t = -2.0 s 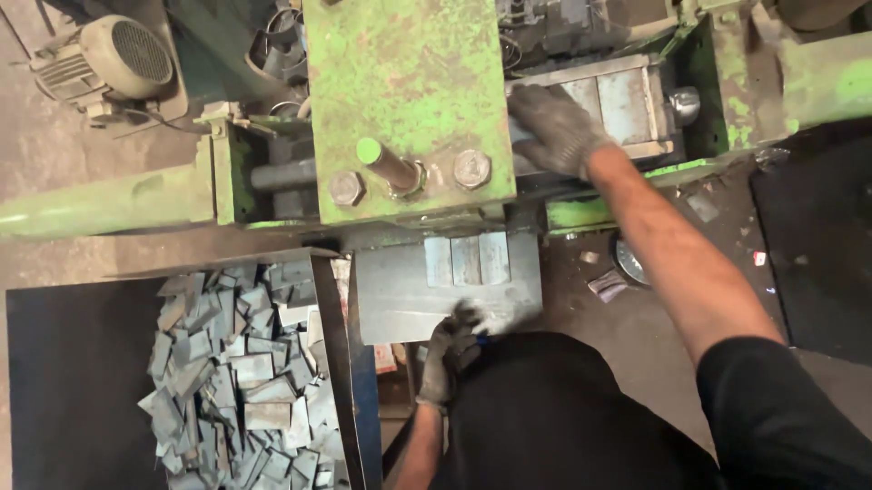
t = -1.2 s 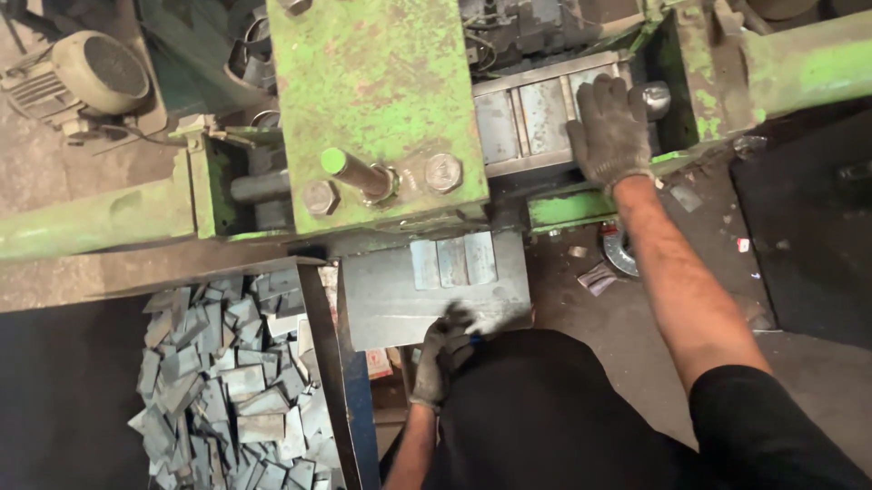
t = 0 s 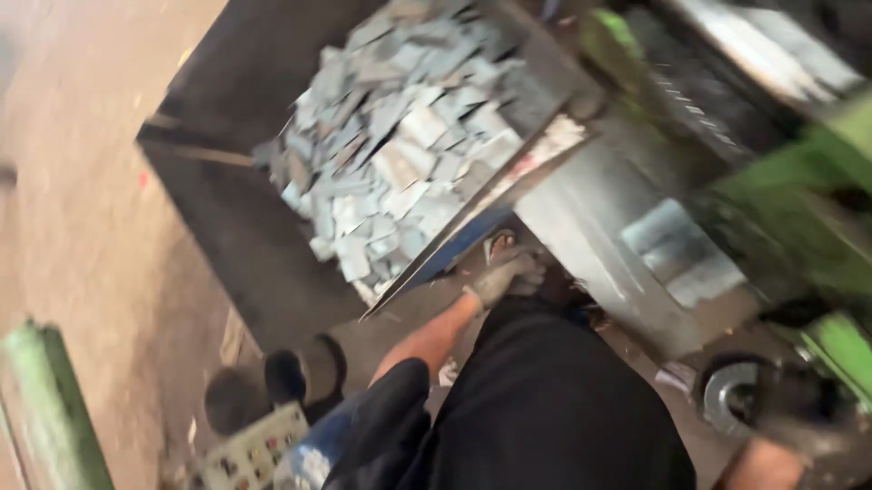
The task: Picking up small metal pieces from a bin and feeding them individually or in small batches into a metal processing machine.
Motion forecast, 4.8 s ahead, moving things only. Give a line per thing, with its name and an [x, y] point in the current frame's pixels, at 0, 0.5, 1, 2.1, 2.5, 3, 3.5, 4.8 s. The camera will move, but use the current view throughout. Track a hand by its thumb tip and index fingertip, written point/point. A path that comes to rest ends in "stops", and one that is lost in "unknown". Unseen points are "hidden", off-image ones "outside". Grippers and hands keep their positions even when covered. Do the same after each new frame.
small stack of metal plates: hidden [340, 177] [331, 175] [619, 359] outside [558, 327] [503, 229] [495, 222]
left hand: [527, 257]/[535, 246] [362, 187]/[352, 184] [338, 182]/[318, 185] [615, 349]/[647, 348] [686, 477]/[710, 483] [512, 304]/[501, 303] [504, 239]/[503, 212] [491, 235]/[497, 208]
right hand: [843, 393]/[841, 354] [559, 240]/[553, 239] [370, 179]/[388, 169] [594, 406]/[678, 366] outside/[730, 476] outside [597, 448]/[603, 449] [716, 64]/[779, 67]

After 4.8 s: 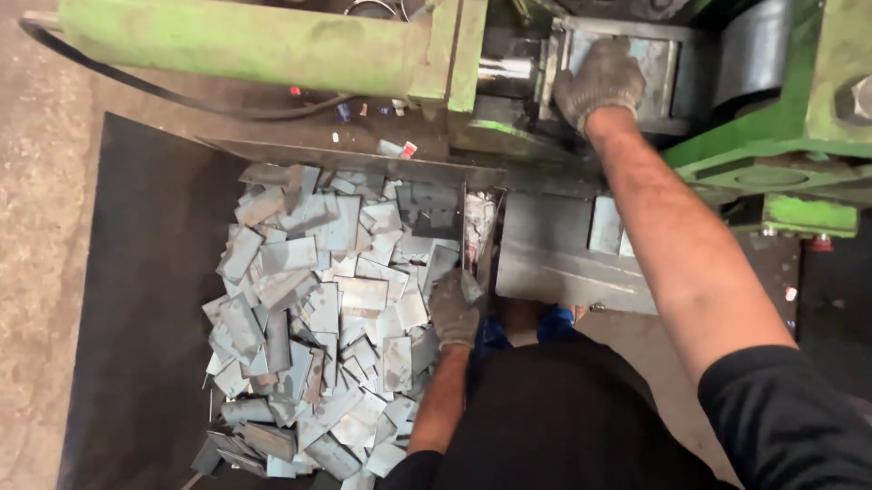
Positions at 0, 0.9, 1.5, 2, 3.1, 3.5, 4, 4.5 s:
flat rectangular metal plate: [589, 68] [581, 270] [577, 262] [589, 265] stops
flat rectangular metal plate: [651, 75] [651, 75] [651, 75] hidden [637, 283] [623, 262] [614, 272] [614, 272]
small stack of metal plates: [467, 286] [546, 272] [556, 263] [543, 271] [539, 276] [551, 257] [541, 258] [534, 275]
left hand: [471, 298]/[459, 273] [548, 289]/[547, 256] [567, 272]/[555, 246] [551, 283]/[544, 257] [555, 290]/[549, 267] [566, 265]/[561, 242] [555, 265]/[548, 241] [549, 285]/[541, 259]
right hand: [562, 74]/[607, 53] [598, 277]/[600, 257] [582, 290]/[596, 258] [577, 279]/[598, 252] [643, 294]/[642, 280] [627, 275]/[635, 256] [614, 269]/[627, 242] [612, 98]/[625, 78]

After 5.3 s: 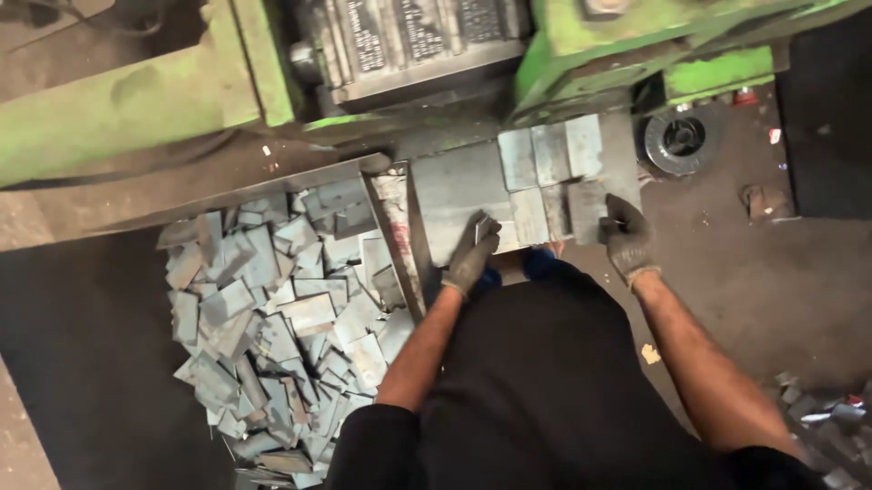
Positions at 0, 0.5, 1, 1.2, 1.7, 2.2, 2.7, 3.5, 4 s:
flat rectangular metal plate: [587, 211] [573, 195] [581, 211] stops
small stack of metal plates: [480, 230] [481, 220] [509, 216] [509, 237] [397, 132] [377, 49] hidden hidden hidden
left hand: [493, 238]/[484, 212] [497, 226]/[488, 200] [515, 235]/[519, 217] [518, 239]/[532, 232] [401, 241]/[422, 214] [390, 258]/[416, 237] [399, 245]/[422, 229] [396, 249]/[415, 234] [411, 258]/[425, 229]
right hand: [604, 218]/[602, 196] [584, 199]/[590, 182] [555, 261]/[547, 199] [533, 290]/[503, 220] [408, 168]/[362, 78] [400, 92]/outside [472, 38]/outside [401, 53]/[374, 13] [397, 112]/[387, 64]

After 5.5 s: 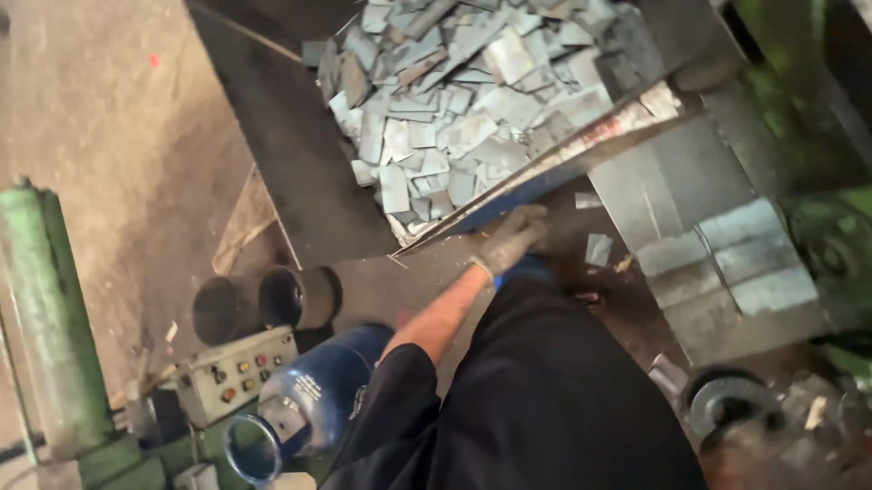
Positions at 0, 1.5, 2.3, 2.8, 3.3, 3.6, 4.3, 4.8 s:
flat rectangular metal plate: hidden hidden hidden hidden hidden outside [701, 346] [713, 350]
small stack of metal plates: hidden [470, 139] [663, 390] [593, 308] [496, 296] [512, 299] [639, 263] [646, 263]
left hand: [540, 228]/[543, 213] [456, 137]/[486, 145] [634, 398]/[662, 408] [590, 328]/[597, 314] [501, 311]/[498, 309] [516, 312]/[515, 307] [644, 279]/[651, 259] [642, 278]/[657, 265]
right hand: [793, 394]/[793, 377] [465, 100]/[496, 83] [627, 405]/[717, 379] outside outside outside [686, 361]/[707, 362] [678, 364]/[725, 366]

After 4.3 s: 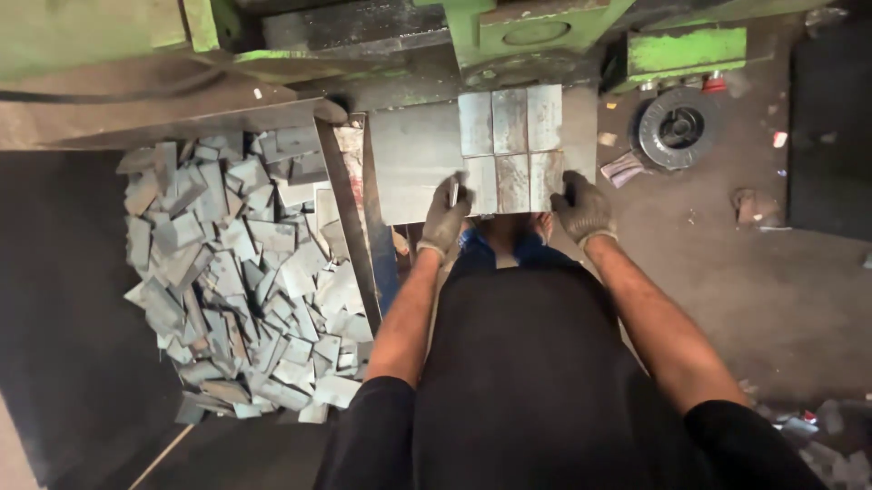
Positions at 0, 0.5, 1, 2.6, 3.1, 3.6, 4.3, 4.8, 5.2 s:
left hand: [468, 199]/[456, 177] [467, 200]/[463, 175] [463, 224]/[460, 193] [465, 200]/[460, 174] [462, 210]/[455, 183] [456, 208]/[450, 182] [457, 194]/[454, 173] [457, 196]/[455, 175] [462, 199]/[459, 178]
right hand: [556, 196]/[566, 176] [556, 205]/[573, 167] outside [545, 142]/[568, 129] unknown

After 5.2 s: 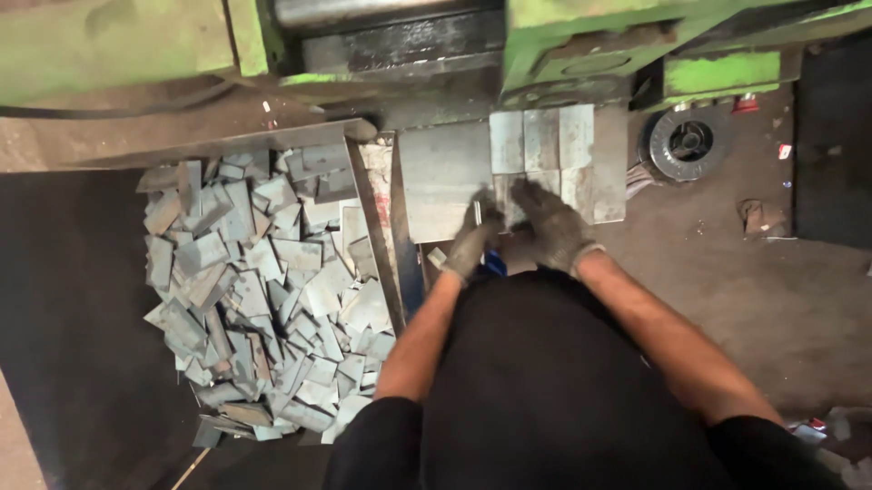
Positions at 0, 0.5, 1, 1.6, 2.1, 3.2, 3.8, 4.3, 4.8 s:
small stack of metal plates: [478, 212] [667, 198] outside outside outside hidden hidden hidden hidden
left hand: [497, 224]/[493, 202] [671, 183]/[682, 177] [675, 166]/[679, 151] [596, 199]/[599, 184] [612, 194]/[612, 170] [610, 202]/[611, 174] [648, 182]/[658, 171] [622, 207]/[634, 194] [619, 238]/[616, 256]
right hand: [510, 248]/[513, 198] [680, 211]/[704, 132] outside outside outside outside outside outside [732, 263]/[734, 268]

